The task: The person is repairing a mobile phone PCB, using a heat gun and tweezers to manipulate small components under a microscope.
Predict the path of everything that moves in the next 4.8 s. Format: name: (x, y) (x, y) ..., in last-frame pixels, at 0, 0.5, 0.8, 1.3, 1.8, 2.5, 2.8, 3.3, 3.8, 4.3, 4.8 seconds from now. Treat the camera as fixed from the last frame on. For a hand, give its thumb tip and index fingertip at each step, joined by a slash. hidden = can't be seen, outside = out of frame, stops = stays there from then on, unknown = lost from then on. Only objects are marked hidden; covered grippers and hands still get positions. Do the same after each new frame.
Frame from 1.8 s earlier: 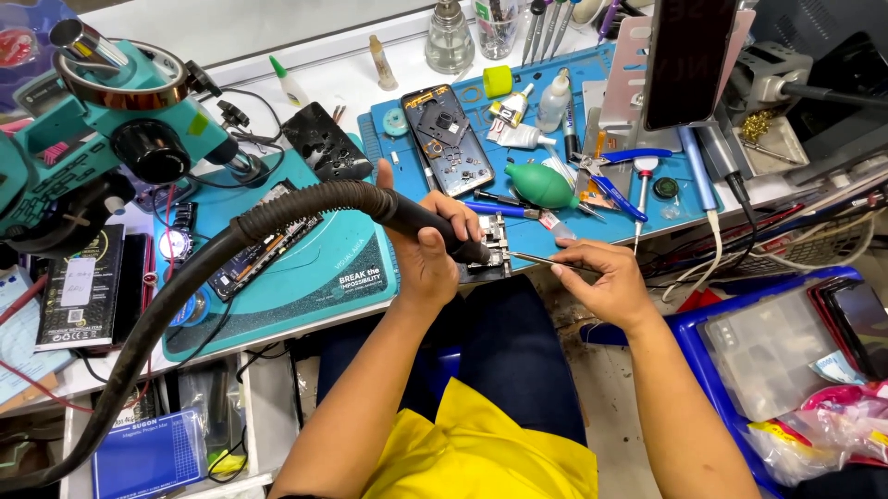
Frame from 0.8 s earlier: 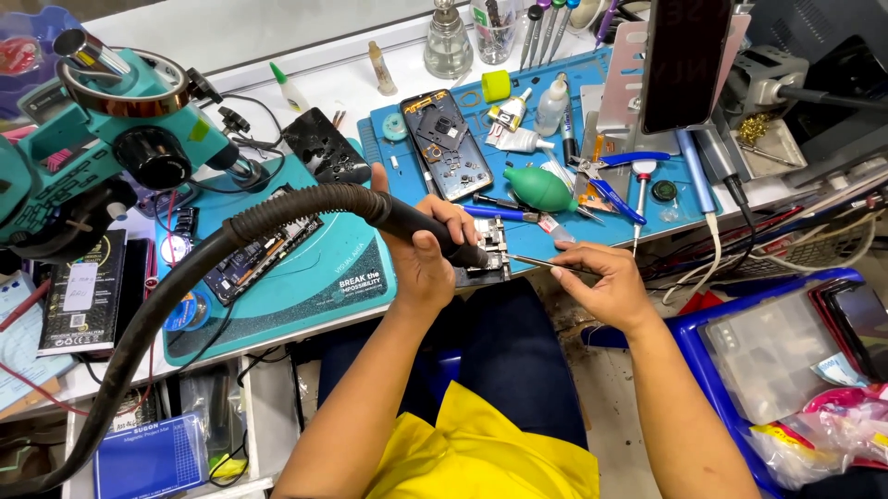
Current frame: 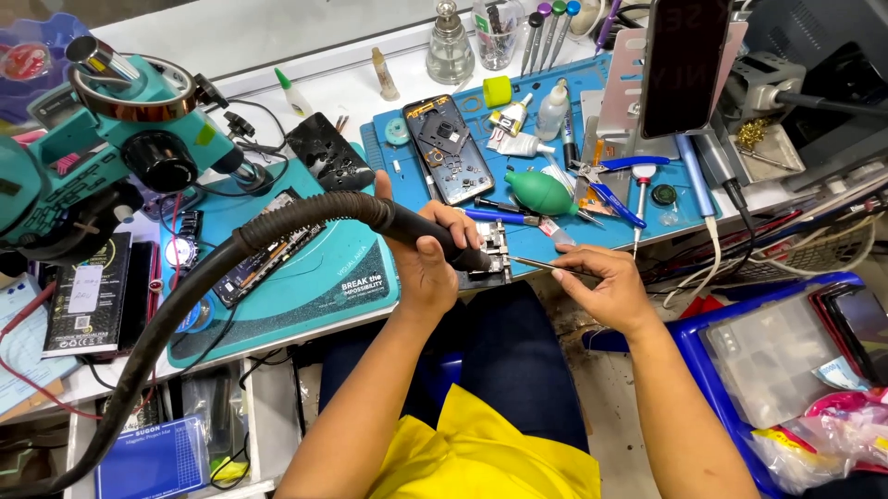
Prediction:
left hand: (421, 242)/(387, 163) (420, 240)/(397, 163) (418, 239)/(424, 162) (422, 244)/(446, 186) (425, 242)/(408, 165) (421, 239)/(399, 163) (425, 243)/(392, 167) stops

